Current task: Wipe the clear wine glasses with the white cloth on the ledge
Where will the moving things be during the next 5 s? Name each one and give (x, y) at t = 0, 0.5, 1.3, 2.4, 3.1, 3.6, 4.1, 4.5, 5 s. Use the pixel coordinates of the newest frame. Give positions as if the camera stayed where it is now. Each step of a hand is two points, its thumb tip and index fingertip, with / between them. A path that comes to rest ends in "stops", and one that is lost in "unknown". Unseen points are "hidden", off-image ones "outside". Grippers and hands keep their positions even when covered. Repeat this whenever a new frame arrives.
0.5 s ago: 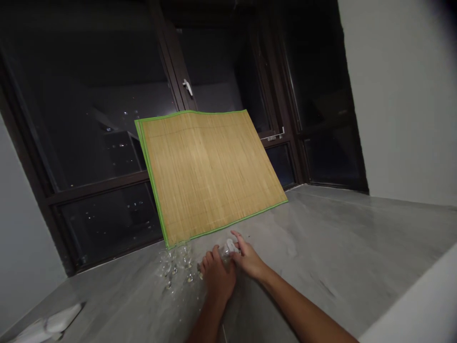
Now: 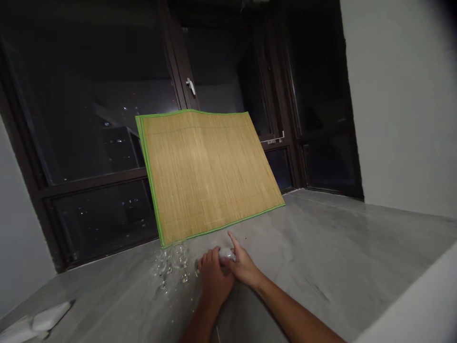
white cloth: (228, 255) (231, 244) (231, 257) (259, 231) (234, 251) (231, 247) (235, 242) (235, 258) (235, 250)
clear wine glass: (216, 258) (220, 253) (222, 255) (243, 238) (241, 231) stops
clear wine glass: (183, 265) (183, 265) (183, 265) (183, 262) (197, 255) (208, 250) (223, 256) stops
left hand: (225, 263)/(222, 250) (226, 254)/(217, 246) (221, 250)/(221, 248) (186, 261)/(178, 263) unknown
right hand: (222, 257)/(229, 231) (232, 238)/(244, 225) (226, 264)/(227, 242) (256, 233)/(263, 225) (243, 257)/(238, 245) (238, 252)/(234, 231) (242, 247)/(236, 228) (234, 251)/(229, 235) (236, 247)/(237, 230)

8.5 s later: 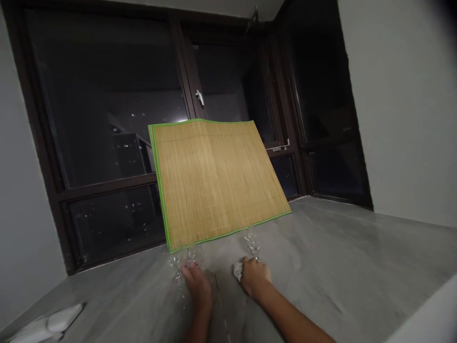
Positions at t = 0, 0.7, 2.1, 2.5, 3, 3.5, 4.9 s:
white cloth: (238, 272) (231, 268) (232, 270) (232, 263) (228, 274) (230, 267) (230, 275)
clear wine glass: (190, 261) (218, 263) (223, 266) (225, 264) (222, 267) (226, 263) (222, 256)
left hand: (190, 264)/(187, 257) (215, 260)/(208, 252) (219, 261)/(220, 269) (219, 261)/(221, 271) (218, 263)/(220, 272) (221, 264)/(227, 274) (210, 256)/(216, 262)
right hand: (249, 271)/(246, 265) (239, 265)/(232, 245) (238, 275)/(228, 247) (238, 269)/(233, 244) (228, 287)/(221, 252) (225, 264)/(224, 253) (231, 266)/(232, 241)

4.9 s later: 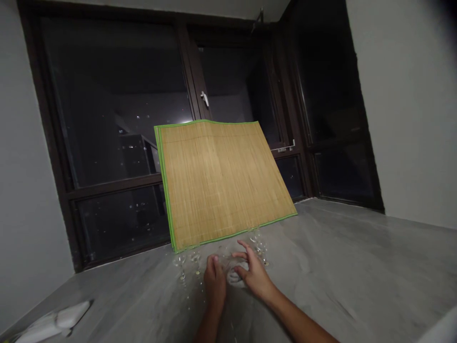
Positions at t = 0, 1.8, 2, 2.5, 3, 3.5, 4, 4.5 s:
white cloth: (236, 276) (274, 279) (262, 298) (256, 287) (258, 285) (259, 284) (222, 271) (244, 257)
clear wine glass: (227, 257) (274, 260) stops
clear wine glass: (196, 258) (195, 264) (196, 260) (199, 259) (199, 259) (199, 259) (212, 265) (228, 264)
left hand: (216, 256)/(221, 262) (203, 260)/(195, 257) (204, 260)/(197, 257) (206, 260)/(199, 257) (205, 261)/(199, 257) (205, 260)/(199, 256) (226, 266)/(223, 257) (225, 274)/(228, 258)
right hand: (237, 268)/(238, 242) (279, 267)/(289, 250) (266, 285)/(261, 263) (262, 277)/(256, 260) unknown

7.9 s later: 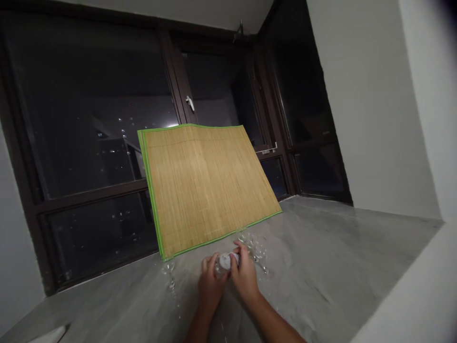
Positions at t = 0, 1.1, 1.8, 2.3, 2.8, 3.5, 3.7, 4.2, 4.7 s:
white cloth: (227, 261) hidden hidden hidden hidden (220, 261) (228, 255) (219, 263) (215, 267)
clear wine glass: (222, 265) (204, 263) (213, 259) (223, 250) (225, 247) stops
clear wine glass: (169, 271) (169, 271) (169, 272) (172, 271) (181, 270) (212, 267) (215, 269) (210, 266) (207, 268)
left hand: (225, 270)/(218, 254) (211, 260)/(206, 259) (169, 278)/(150, 286) (178, 272)/(169, 271) (186, 268)/(177, 265) (214, 280)/(219, 274) (210, 278)/(214, 270) (205, 277)/(208, 265) (205, 275)/(207, 264)
right hand: (234, 254)/(234, 243) (233, 291)/(223, 257) (223, 302)/(207, 274) (224, 281)/(220, 264) (227, 279)/(223, 257) (225, 264)/(218, 248) (230, 257)/(230, 240) (223, 270)/(220, 248) (220, 266)/(218, 252)

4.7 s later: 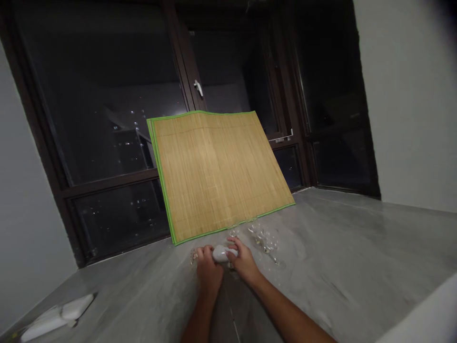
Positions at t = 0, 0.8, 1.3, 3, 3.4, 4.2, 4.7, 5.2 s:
white cloth: (224, 254) (222, 256) (226, 255) (219, 265) (228, 274) (203, 263) (144, 302) hidden
clear wine glass: (215, 254) (215, 256) (218, 253) (217, 257) (237, 245) (241, 244) stops
left hand: (213, 261)/(215, 251) (216, 263)/(219, 257) (216, 261)/(218, 257) (217, 252)/(215, 248) (210, 254)/(209, 250) (204, 254)/(204, 252) (144, 291)/(143, 292) unknown
right hand: (228, 254)/(226, 240) (221, 267)/(218, 239) (226, 253)/(227, 236) (227, 265)/(217, 254) (234, 271)/(231, 262) (222, 259)/(218, 250) (227, 267)/(224, 272) (218, 282)/(217, 283)

